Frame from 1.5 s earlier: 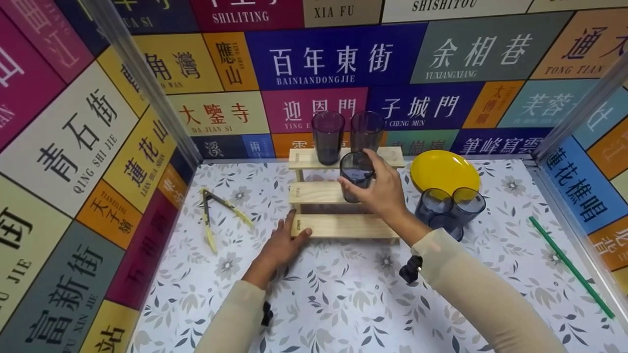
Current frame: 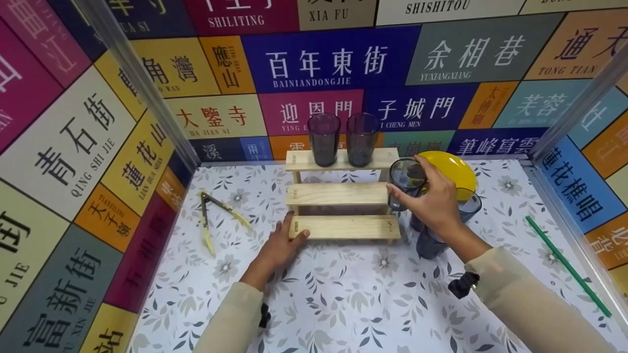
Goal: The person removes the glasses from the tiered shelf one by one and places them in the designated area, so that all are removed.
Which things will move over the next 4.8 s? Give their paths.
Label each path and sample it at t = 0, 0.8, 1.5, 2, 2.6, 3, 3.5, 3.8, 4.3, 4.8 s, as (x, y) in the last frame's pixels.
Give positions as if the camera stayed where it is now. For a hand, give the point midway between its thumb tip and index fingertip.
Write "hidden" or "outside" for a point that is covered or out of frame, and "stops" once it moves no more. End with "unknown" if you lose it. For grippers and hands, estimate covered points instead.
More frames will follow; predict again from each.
dark translucent glass: (405, 183) (435, 191) (460, 196) (481, 201) (490, 211) (486, 224) (479, 233) (476, 234) stops
right hand: (407, 168) (438, 176) (461, 181) (482, 186) (493, 196) (490, 211) (481, 220) (479, 222) stops

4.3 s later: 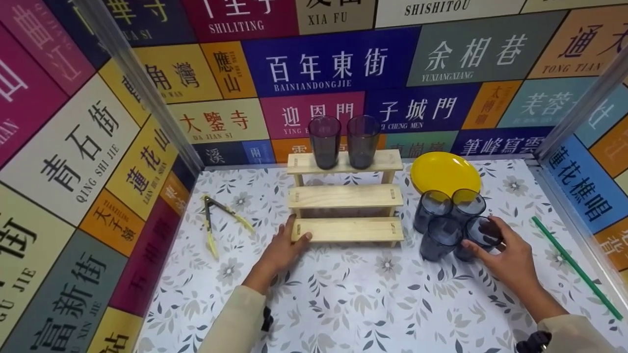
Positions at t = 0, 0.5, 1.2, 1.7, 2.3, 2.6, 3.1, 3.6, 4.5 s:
right hand: (480, 225) (479, 225) (477, 225) (479, 224) (492, 195) (474, 161) (411, 123) (373, 121) (364, 124)

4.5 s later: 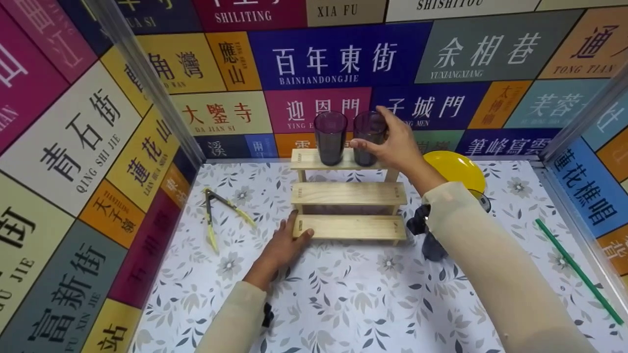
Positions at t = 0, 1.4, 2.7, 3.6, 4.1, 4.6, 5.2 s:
dark translucent glass: (368, 138) (372, 137) (406, 149) (422, 161) (430, 172) (433, 184) (442, 200)
right hand: (371, 120) (374, 119) (408, 131) (425, 146) (433, 157) (435, 170) (446, 187)

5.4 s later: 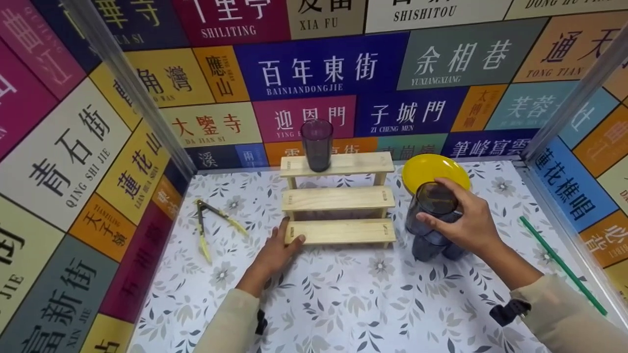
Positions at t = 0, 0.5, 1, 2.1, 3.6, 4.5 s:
dark translucent glass: (431, 207) (438, 222) (445, 230) (453, 248) (446, 271) (443, 271)
right hand: (432, 195) (440, 210) (447, 218) (454, 236) (447, 258) (444, 258)

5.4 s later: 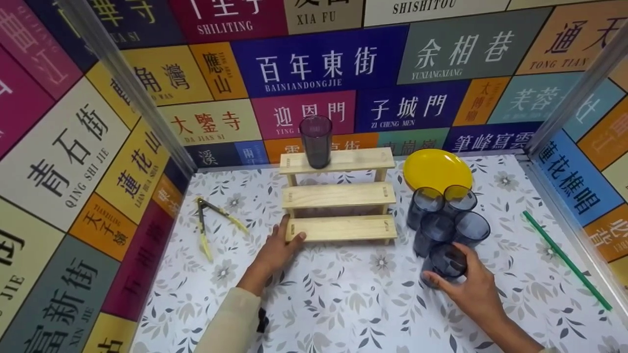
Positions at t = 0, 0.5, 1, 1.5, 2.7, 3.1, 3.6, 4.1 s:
dark translucent glass: (444, 266) (442, 266) (420, 266) stops
right hand: (445, 254) (445, 253) (453, 246) (461, 233) (427, 178) (405, 159) (380, 146) (345, 133)

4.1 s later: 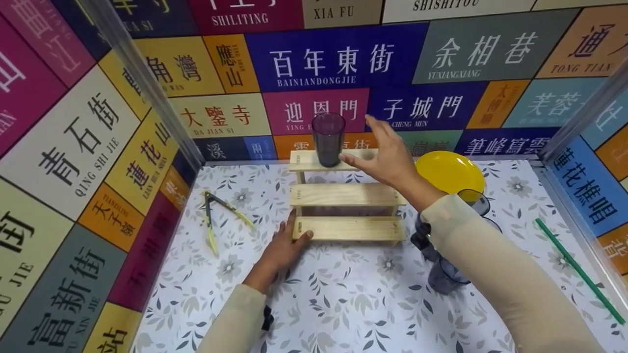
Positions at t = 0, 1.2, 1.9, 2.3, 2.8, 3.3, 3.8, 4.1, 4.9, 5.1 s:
dark translucent glass: (328, 139) (328, 138) (328, 139) (332, 139) (348, 139) (379, 143) (407, 149) (422, 158) (460, 183) (470, 189)
right hand: (359, 132) (327, 119) (327, 119) (331, 122) (345, 123) (377, 125) (406, 130) (421, 141) (457, 167) (465, 174)

